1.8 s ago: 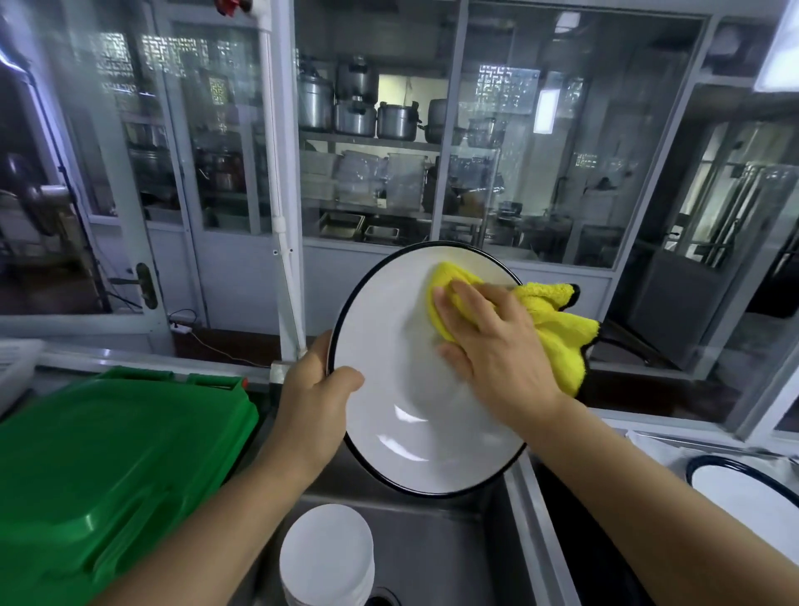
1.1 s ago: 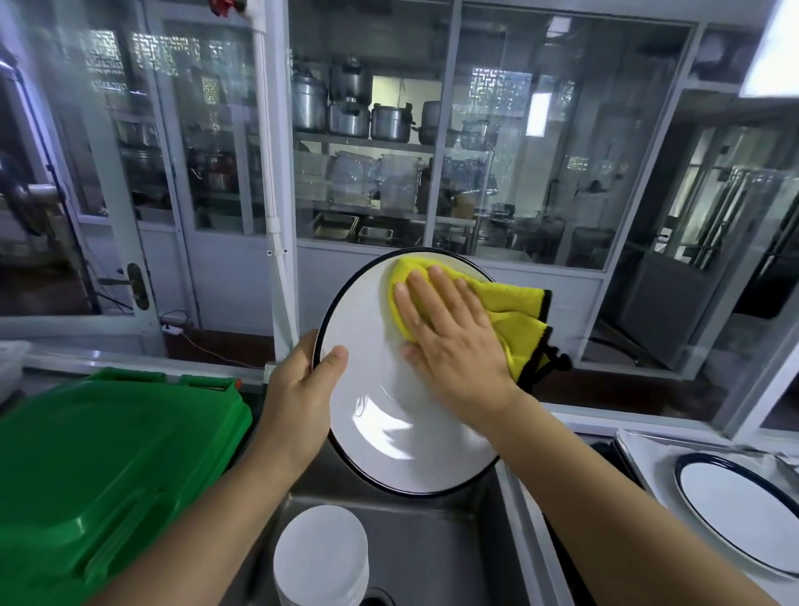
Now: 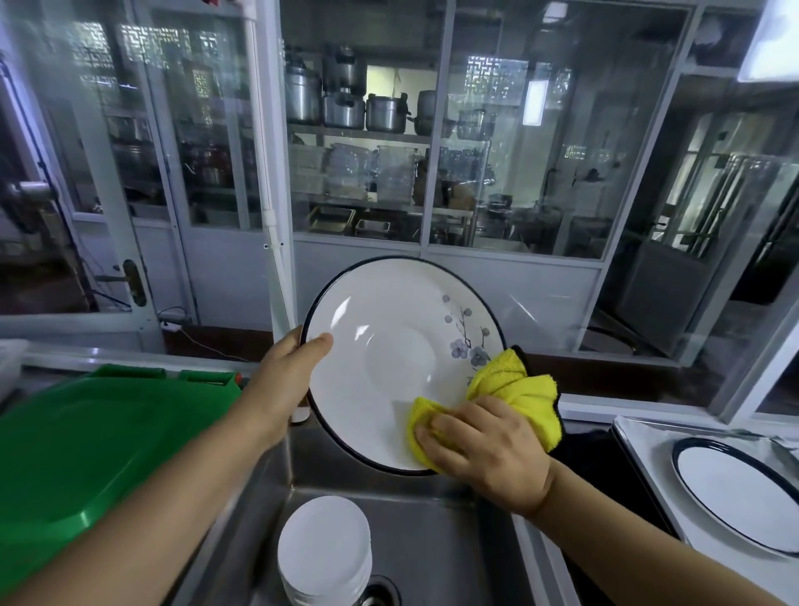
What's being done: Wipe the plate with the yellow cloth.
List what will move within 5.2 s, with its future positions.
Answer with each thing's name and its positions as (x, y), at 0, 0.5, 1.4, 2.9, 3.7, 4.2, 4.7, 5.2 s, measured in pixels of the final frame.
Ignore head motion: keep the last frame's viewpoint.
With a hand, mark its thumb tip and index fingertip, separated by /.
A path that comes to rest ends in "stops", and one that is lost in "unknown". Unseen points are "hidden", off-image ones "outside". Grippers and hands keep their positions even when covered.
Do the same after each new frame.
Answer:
black-rimmed floral plate: (404, 365) (393, 424) (408, 408) (404, 375) (403, 358) (412, 363) (402, 336) (416, 337)
yellow cloth: (497, 406) (500, 430) (458, 371) (506, 407) (479, 362) (457, 367) (477, 386) (490, 391)
left hand: (340, 335)/(344, 332) (373, 466)/(358, 439) (398, 412)/(396, 376) (383, 360)/(395, 321) (374, 354)/(378, 308) (384, 330)/(393, 314) (362, 301)/(368, 297) (363, 316)/(383, 308)
right hand: (436, 423)/(420, 420) (440, 473)/(413, 452) (417, 382)/(406, 348) (487, 348)/(502, 316) (450, 350)/(444, 313) (415, 331)/(417, 287) (452, 367)/(444, 324) (466, 380)/(455, 343)

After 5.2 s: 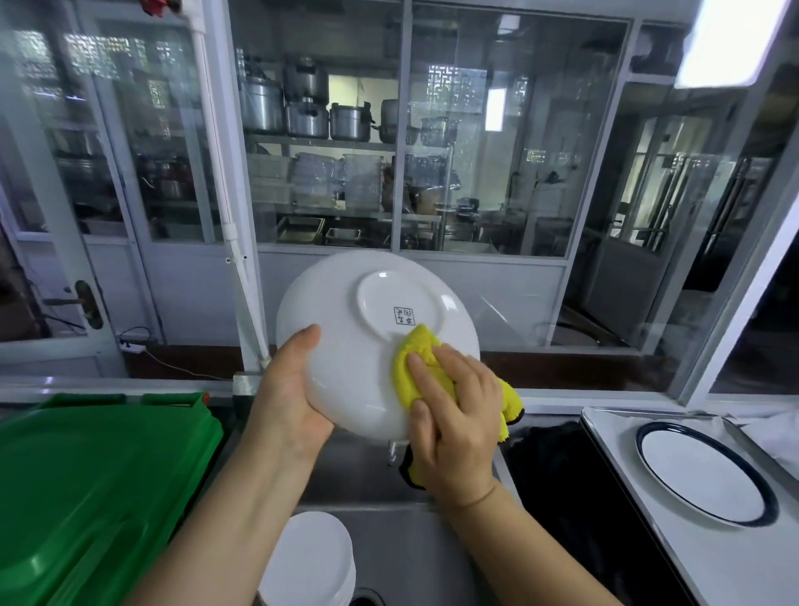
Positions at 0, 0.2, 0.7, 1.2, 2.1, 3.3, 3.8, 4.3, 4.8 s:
black-rimmed floral plate: (377, 345) (370, 330) (358, 364) (339, 408) (320, 359) (482, 404) (715, 438) (716, 452) (704, 459)
yellow cloth: (449, 394) (445, 381) (446, 333) (385, 343) (373, 446) (558, 489) outside outside outside
left hand: (322, 327)/(343, 317) (321, 327)/(324, 306) (330, 400)/(347, 347) (331, 410)/(346, 369) (246, 356)/(260, 320) (458, 380)/(451, 355) (768, 447)/(742, 430) (709, 510)/(731, 494) (691, 512)/(715, 505)
right hand: (426, 385)/(414, 349) (453, 361)/(459, 318) (441, 280)/(426, 233) (343, 302)/(318, 282) (371, 417)/(399, 374) (558, 477)/(560, 437) outside outside outside

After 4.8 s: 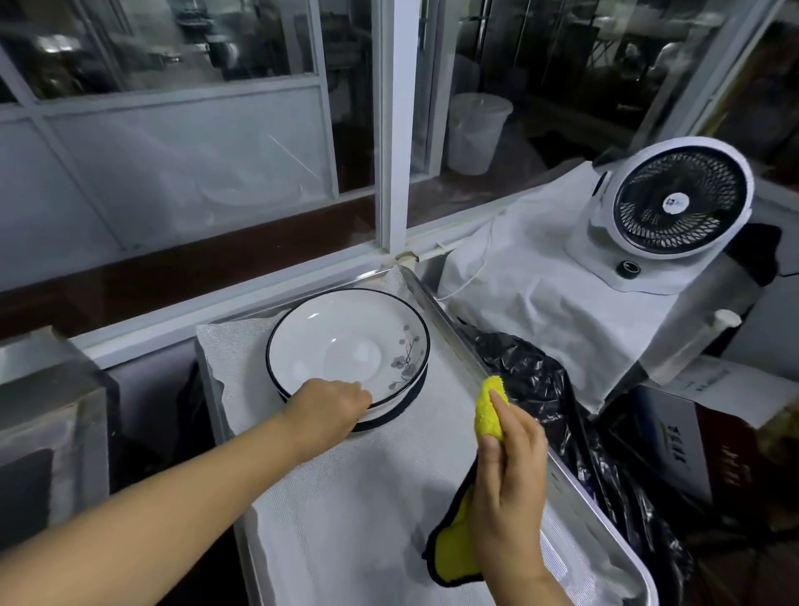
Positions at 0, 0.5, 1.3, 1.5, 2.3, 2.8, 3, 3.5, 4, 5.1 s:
black-rimmed floral plate: (348, 349) (348, 354) (301, 370) stops
yellow cloth: (474, 487) (452, 490) outside outside outside outside outside outside outside hidden
left hand: (320, 436)/(340, 421) (377, 424)/(342, 417) outside outside outside outside outside outside unknown
right hand: (487, 433)/(495, 386) (466, 438)/(469, 396) outside outside outside outside outside outside outside unknown

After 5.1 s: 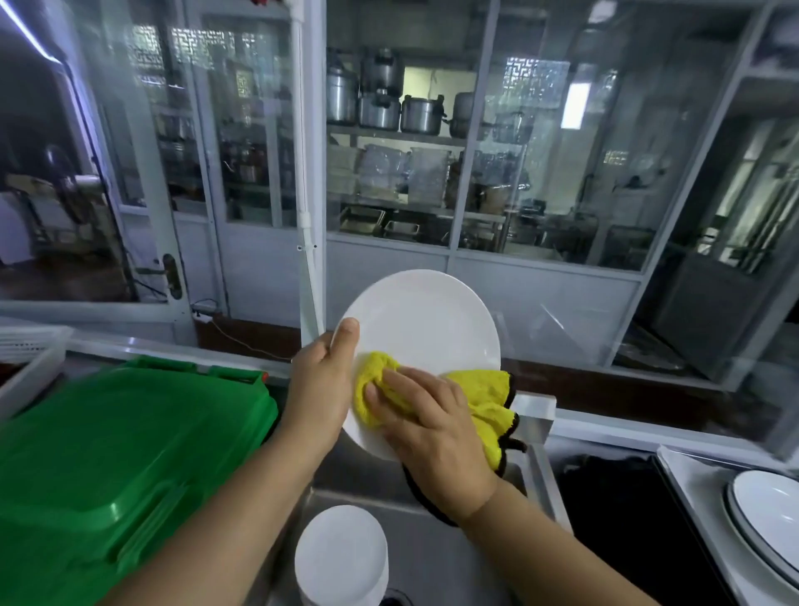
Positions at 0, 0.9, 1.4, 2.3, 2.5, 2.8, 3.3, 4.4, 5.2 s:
yellow cloth: (449, 412) (499, 349) (530, 405) (498, 409) (527, 407) (523, 394) (503, 399) (493, 362) (488, 400)
small white plate: (418, 365) (462, 411) (440, 403) (427, 337) (432, 375) (420, 381) (435, 345) (436, 367) (417, 357)
left hand: (350, 315)/(370, 341) (411, 353)/(411, 380) (396, 379)/(402, 385) (361, 316)/(379, 334) (397, 330)/(404, 337) (420, 307)/(396, 345) (367, 306)/(385, 328) (350, 304)/(384, 329) (324, 302)/(358, 328)
right hand: (381, 411)/(370, 380) (436, 295)/(427, 251) (488, 340)/(496, 298) (495, 343)/(518, 320) (497, 342)/(511, 310) (476, 332)/(485, 282) (485, 360)/(538, 321) (422, 336)/(421, 283) (476, 375)/(479, 329)

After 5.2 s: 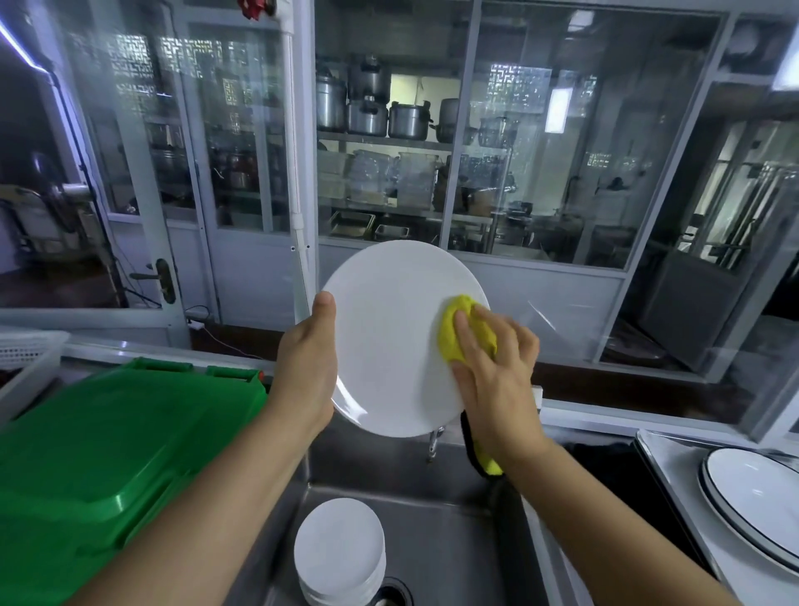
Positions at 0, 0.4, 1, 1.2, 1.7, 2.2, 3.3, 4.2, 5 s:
yellow cloth: (471, 375) (490, 381) (449, 374) (450, 387) (452, 408) (447, 358) (486, 366) (495, 384) (493, 367)
small white plate: (406, 339) (398, 334) (389, 332) (397, 334) (397, 334) (410, 355) (407, 370) (405, 365) (422, 315)
left hand: (320, 288)/(352, 311) (309, 284)/(340, 310) (382, 300)/(401, 325) (380, 316)/(383, 321) (337, 300)/(351, 305) (373, 312)/(382, 327) (376, 316)/(373, 344) (398, 330)/(388, 318) (393, 289)/(392, 286)
right hand: (460, 353)/(461, 312) (465, 319)/(467, 291) (445, 368)/(427, 331) (429, 369)/(415, 348) (426, 414)/(436, 358) (407, 352)/(409, 307) (473, 326)/(467, 291) (454, 337)/(476, 280) (471, 298)/(503, 253)

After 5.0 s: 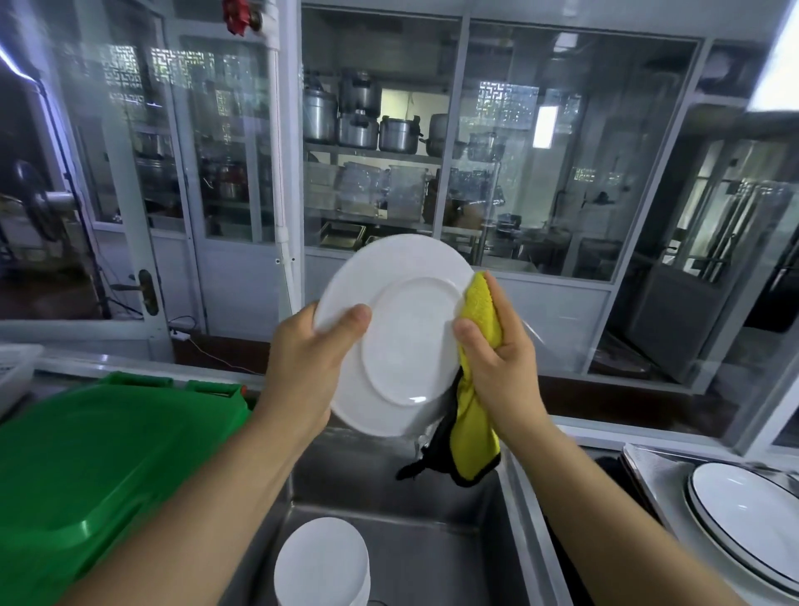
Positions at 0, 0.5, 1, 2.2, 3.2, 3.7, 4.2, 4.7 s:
yellow cloth: (472, 387) (488, 381) (494, 381) (416, 451) (398, 492) (637, 534) outside outside
small white plate: (399, 335) (397, 378) (406, 365) (371, 335) (357, 410) (549, 491) outside outside
left hand: (369, 308)/(368, 305) (393, 334)/(391, 322) (371, 318)/(383, 315) (310, 329)/(329, 321) (320, 368)/(329, 369) (514, 428)/(527, 433) outside outside
right hand: (451, 317)/(482, 271) (439, 335)/(456, 274) (479, 316)/(475, 275) (403, 422)/(386, 402) (387, 456)/(375, 428) (637, 482)/(617, 436) outside outside

